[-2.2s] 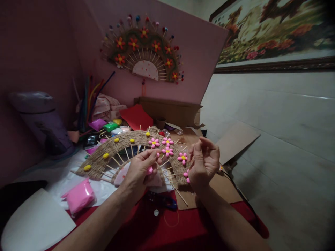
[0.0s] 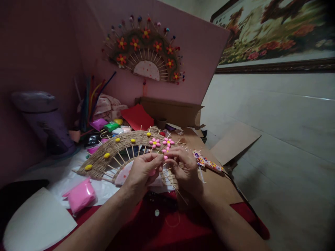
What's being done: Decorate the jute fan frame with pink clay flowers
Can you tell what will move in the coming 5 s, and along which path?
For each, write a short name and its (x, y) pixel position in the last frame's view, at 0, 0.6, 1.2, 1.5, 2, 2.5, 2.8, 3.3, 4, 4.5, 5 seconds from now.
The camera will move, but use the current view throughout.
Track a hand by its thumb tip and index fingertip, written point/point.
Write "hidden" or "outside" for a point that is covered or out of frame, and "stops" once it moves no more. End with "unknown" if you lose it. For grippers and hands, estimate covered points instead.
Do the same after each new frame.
small pink clay petal: (165, 158) (166, 157) (166, 158) (165, 158) (165, 154) (167, 135) (157, 135) (152, 135) stops
left hand: (167, 155)/(163, 164) (167, 155)/(164, 166) (167, 155)/(163, 163) (166, 154)/(162, 164) (164, 152)/(162, 160) (146, 149)/(150, 149) (146, 152)/(144, 154) (141, 153)/(141, 151) stops
right hand: (166, 160)/(165, 157) (169, 159)/(167, 155) (167, 160)/(166, 158) (166, 160)/(166, 158) (169, 156)/(168, 155) (167, 135)/(169, 136) (158, 135)/(157, 136) (153, 133)/(153, 132) (151, 133)/(151, 133) (150, 133)/(151, 133) (159, 135)/(153, 135)

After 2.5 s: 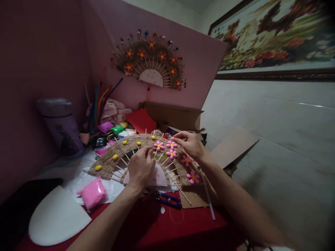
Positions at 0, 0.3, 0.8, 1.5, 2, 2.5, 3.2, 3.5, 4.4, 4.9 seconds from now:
small pink clay petal: (172, 138) (162, 138) (157, 138) stops
left hand: (153, 151)/(155, 151) (152, 154)/(150, 156) (147, 154)/(147, 153) (146, 155)/(147, 155) (145, 155)/(146, 156) (145, 155)/(147, 155) (145, 155)/(147, 156) (145, 155)/(147, 155) (147, 147)/(145, 146) (148, 146)/(149, 147)
right hand: (172, 138)/(173, 139) (162, 138)/(162, 139) (157, 136)/(157, 135) (155, 136)/(156, 136) (155, 136)/(155, 136) (163, 137)/(158, 138) (159, 140)/(155, 137) (165, 136)/(158, 133) (195, 142)/(194, 148) (194, 142)/(193, 148)

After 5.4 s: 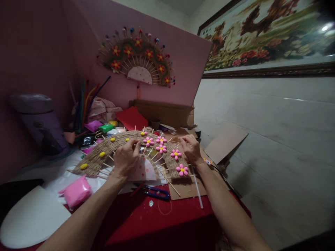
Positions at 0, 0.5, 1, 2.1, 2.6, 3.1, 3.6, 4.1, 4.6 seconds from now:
left hand: (139, 143)/(139, 145) (140, 144)/(141, 146) (140, 145)/(141, 150) (140, 144)/(138, 152) (140, 144)/(138, 151) (139, 144)/(138, 149) (136, 145)/(139, 140) stops
right hand: (181, 138)/(179, 142) (186, 136)/(183, 141) (187, 136)/(189, 145) (188, 138)/(191, 137) (186, 138)/(187, 136) stops

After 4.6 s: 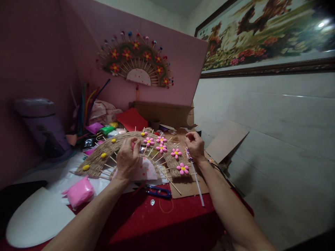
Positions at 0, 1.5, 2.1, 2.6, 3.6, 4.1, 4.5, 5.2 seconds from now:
left hand: (139, 142)/(138, 140) (139, 147)/(141, 142) (139, 147)/(142, 143) (140, 148)/(142, 143) (141, 148)/(143, 145) (140, 145)/(141, 140) (141, 145)/(142, 146) (140, 146)/(142, 150)

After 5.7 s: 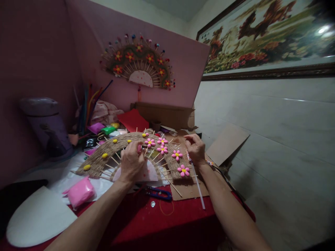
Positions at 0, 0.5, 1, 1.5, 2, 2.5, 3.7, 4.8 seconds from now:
left hand: (143, 149)/(144, 144) (143, 145)/(144, 147) (144, 145)/(144, 146) (146, 145)/(143, 146) (142, 146)/(142, 149) (144, 143)/(146, 142) (145, 144)/(145, 142) (140, 143)/(143, 137)

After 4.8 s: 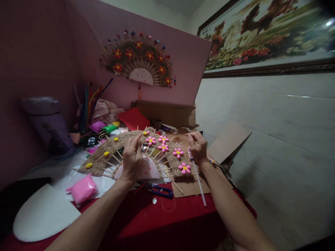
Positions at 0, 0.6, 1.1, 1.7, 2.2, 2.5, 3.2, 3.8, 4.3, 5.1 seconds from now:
lump of pink clay: hidden (139, 146) (144, 148) (144, 149) (143, 155) (140, 152) (140, 156) (137, 157) (138, 156) (143, 155)
small pink clay piece: hidden hidden hidden hidden hidden (155, 139) (150, 141) (153, 143) (155, 142) (151, 145)
left hand: (141, 141)/(144, 135) (147, 143)/(147, 141) (145, 138)/(147, 142) (152, 147)/(148, 147) (149, 149)/(145, 148) (147, 139)/(148, 143) (148, 139)/(148, 148) (148, 140)/(147, 142) (148, 139)/(146, 142) (151, 141)/(150, 150)
right hand: (189, 135)/(186, 137) (190, 124)/(187, 125) (145, 152)/(143, 145) (152, 150)/(150, 152) (148, 152)/(150, 154) (157, 137)/(156, 140) (150, 140)/(152, 138) (156, 140)/(157, 135) (155, 141)/(155, 136) (153, 146)/(151, 145)

